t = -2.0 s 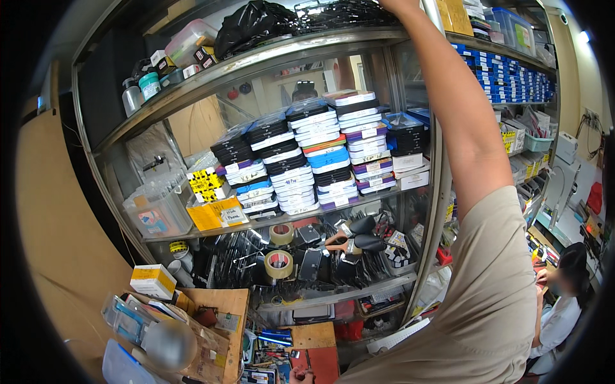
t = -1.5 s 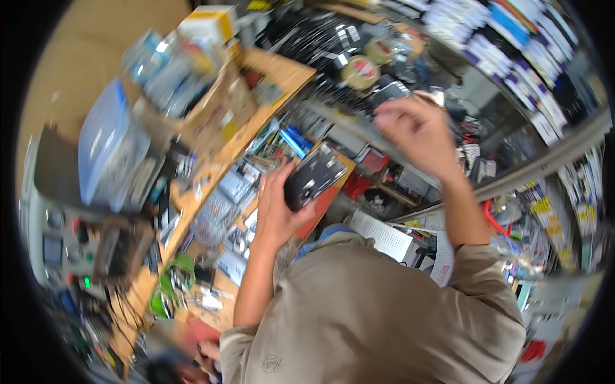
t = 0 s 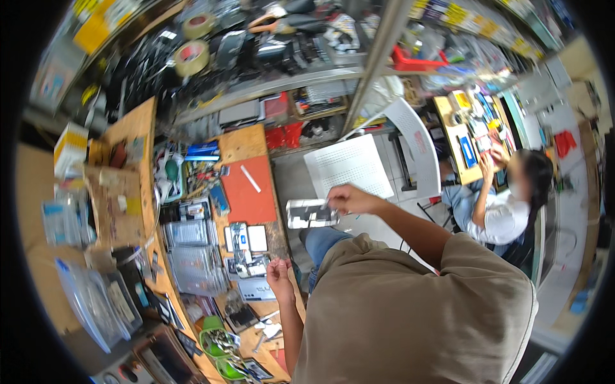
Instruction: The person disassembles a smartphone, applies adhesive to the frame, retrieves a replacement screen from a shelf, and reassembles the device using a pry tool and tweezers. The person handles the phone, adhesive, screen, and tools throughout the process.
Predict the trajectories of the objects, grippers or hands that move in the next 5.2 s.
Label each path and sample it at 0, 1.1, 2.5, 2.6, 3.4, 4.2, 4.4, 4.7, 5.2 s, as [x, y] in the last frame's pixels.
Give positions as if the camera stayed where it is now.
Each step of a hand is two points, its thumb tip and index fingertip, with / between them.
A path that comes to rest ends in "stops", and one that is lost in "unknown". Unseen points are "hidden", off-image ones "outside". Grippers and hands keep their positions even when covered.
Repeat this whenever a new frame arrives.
phone screen with patchy silver backing: [312, 213] [423, 138] hidden hidden hidden hidden hidden hidden hidden
dark phone screen panel: [231, 50] [231, 50] [231, 50] [231, 50] [231, 50] [231, 49] [227, 33] [174, 34] [124, 83]
left hand: [280, 261]/[281, 260] [326, 265]/[322, 267] [286, 292]/[288, 288] [288, 295]/[290, 291] [237, 219]/[240, 218] [235, 221]/[238, 221] [240, 225]/[243, 225] [244, 224]/[247, 223] [251, 234]/[255, 233]
right hand: [330, 203]/[330, 205] [426, 143]/[424, 141] [276, 160]/[273, 155] [264, 135]/[264, 132] [233, 104]/[236, 97] [242, 74]/[239, 68] [240, 41]/[237, 38] [195, 44]/[190, 42] [139, 103]/[137, 98]

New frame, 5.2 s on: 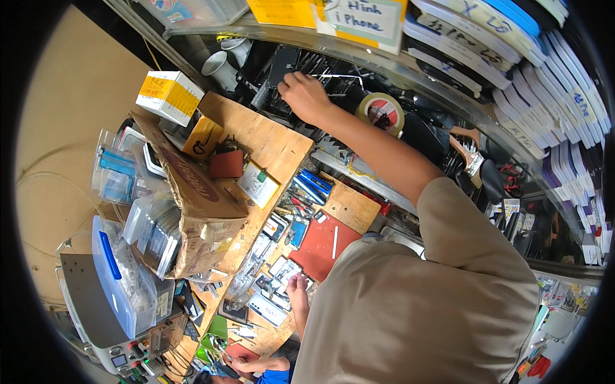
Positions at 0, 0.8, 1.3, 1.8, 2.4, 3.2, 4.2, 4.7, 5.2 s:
dark phone screen panel: [283, 66] [313, 104] [313, 104] [313, 104] hidden hidden hidden hidden hidden
black phone screen with silver-edged back: hidden hidden hidden [414, 130] [414, 130] [417, 133] [412, 149] [370, 166] [370, 290]
thin bent phone frame strip: [340, 77] [332, 63] hidden hidden hidden hidden hidden hidden hidden
left hand: [298, 274]/[301, 274] [318, 222]/[317, 214] [328, 149]/[312, 140] [339, 133]/[300, 108] [334, 139]/[301, 111] [310, 276]/[307, 269] [306, 260]/[307, 253] [306, 267]/[306, 260] [317, 308]/[318, 301]
right hand: [287, 98]/[288, 89] [348, 51]/[349, 47] [413, 162]/[415, 151] unknown

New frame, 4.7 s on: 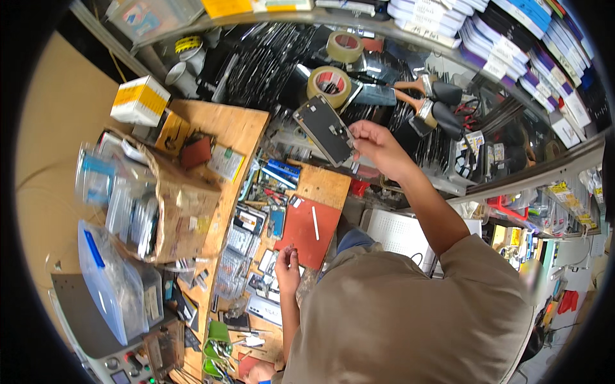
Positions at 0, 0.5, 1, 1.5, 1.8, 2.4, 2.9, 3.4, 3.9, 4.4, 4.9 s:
black phone screen with silver-edged back: [326, 131] [356, 245] [450, 287] [488, 269] [483, 262] [475, 253] hidden hidden hidden hidden hidden
gray-backed phone screen: [374, 95] [374, 95] [374, 95] [374, 95] [374, 95] [374, 95] [374, 95] [374, 95] [375, 90] [351, 99] [317, 112]
left hand: [293, 253]/[292, 248] [315, 295]/[315, 288] [323, 295]/[324, 291] [343, 301]/[342, 297] [349, 323]/[346, 319] [356, 320]/[354, 318] [326, 308]/[324, 316] [300, 307]/[299, 303] [292, 254]/[293, 252] [300, 216]/[301, 213] [296, 245]/[297, 243]
right hand: [352, 144]/[344, 137] [393, 258]/[393, 256] [462, 306]/[465, 315] [491, 277]/[494, 279] [438, 274]/[436, 277] [468, 254]/[465, 255] [460, 258]/[456, 256] [364, 203]/[362, 199] [399, 102]/[391, 93] [380, 77]/[369, 69] [340, 84]/[337, 86]

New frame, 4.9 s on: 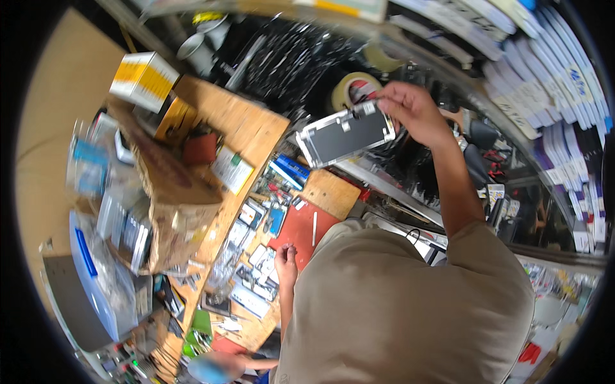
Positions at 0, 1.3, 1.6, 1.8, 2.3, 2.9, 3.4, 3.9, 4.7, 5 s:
gray-backed phone screen: [346, 134] [432, 136] [399, 111] hidden hidden hidden hidden hidden hidden hidden
roll of clear packing tape: [357, 93] [357, 93] [358, 99] [367, 105] [306, 211] [283, 49] stops
replacement phone screen with white tag: hidden hidden hidden hidden [325, 88] [325, 88] [328, 89] [332, 86] [305, 159] [299, 172]
left hand: [291, 246]/[292, 244] [303, 212]/[303, 205] [355, 125]/[353, 103] [362, 135]/[359, 117] [316, 244]/[299, 225] [316, 232]/[283, 200] [305, 233]/[283, 211] [320, 232]/[310, 210] [277, 202]/[282, 198] [272, 203]/[270, 203]
right hand: [379, 104]/[374, 104] [452, 147]/[448, 145] [421, 110]/[417, 103] [369, 76]/[366, 74] [301, 135]/[303, 106] [298, 66]/[290, 47] [324, 118]/[326, 93] [318, 112]/[324, 90] [337, 131]/[332, 131] [330, 154]/[332, 159]

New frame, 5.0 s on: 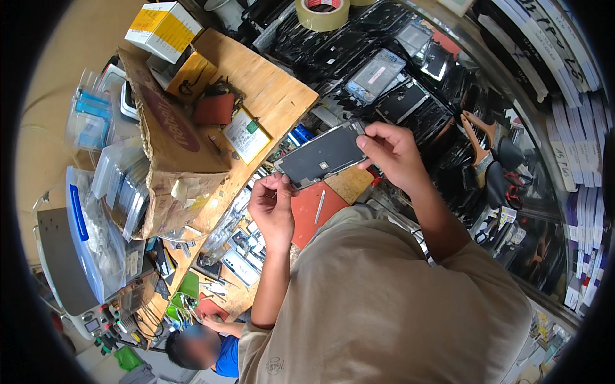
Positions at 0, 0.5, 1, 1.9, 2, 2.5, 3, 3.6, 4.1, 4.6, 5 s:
replacement phone screen with white tag: [323, 156] [296, 195] [290, 243] [311, 220] [314, 220] [317, 218] [324, 220] [318, 225] [313, 225] [308, 230] [307, 229]
thin metal pry tool: [319, 206] [321, 211] [322, 216] [329, 176] [325, 180] [318, 186] [309, 203] [315, 190] [330, 195] [310, 208] [308, 208]
left hand: [284, 178]/[282, 177] [264, 208]/[267, 205] [275, 257]/[275, 258] [303, 214]/[302, 213] [305, 217]/[302, 215] [300, 218]/[289, 212] [297, 213]/[295, 208] [293, 218]/[283, 210] [291, 224]/[279, 212] [292, 221]/[284, 214] [319, 219]/[306, 211]
right hand: [357, 138]/[357, 143] [337, 179]/[350, 189] [317, 214]/[313, 212] [335, 183]/[338, 180] [333, 185]/[337, 183] [328, 191]/[326, 186] [320, 202]/[317, 200] [323, 195]/[323, 191] [328, 197]/[325, 194] [323, 204]/[311, 204] [323, 207]/[309, 205]

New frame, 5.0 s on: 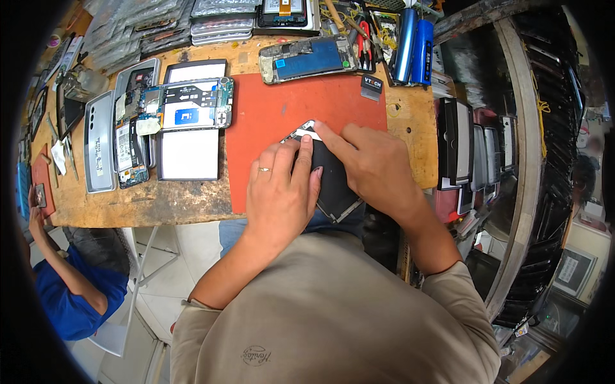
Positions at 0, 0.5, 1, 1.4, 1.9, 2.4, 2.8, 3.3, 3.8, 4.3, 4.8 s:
replacement phone screen with white tag: [325, 173] [329, 173] [322, 168] [317, 168] [320, 167] [315, 166] [313, 168] [313, 166] [320, 165] [322, 164] [304, 159]
thin metal pry tool: [312, 136] [317, 133] [310, 134] [304, 129] [304, 124] [297, 125] [283, 126] [292, 129] [294, 128] [294, 125] [291, 131]
left hand: [312, 171]/[309, 138] [316, 179]/[308, 137] [309, 185]/[304, 137] [299, 179]/[294, 135] [298, 179]/[293, 133] [296, 179]/[289, 134] [297, 177]/[289, 135] [306, 179]/[297, 147] [308, 179]/[297, 145] [304, 173]/[300, 142] [305, 173]/[297, 146]
right hand: [342, 157]/[325, 132] [344, 146]/[332, 136] [332, 147]/[328, 134] [328, 141]/[318, 133] [326, 123]/[322, 120] [326, 132]/[316, 127] [306, 140]/[306, 130] [312, 143]/[316, 139] [310, 132]/[315, 128] [308, 126]/[318, 119] [305, 140]/[314, 141]

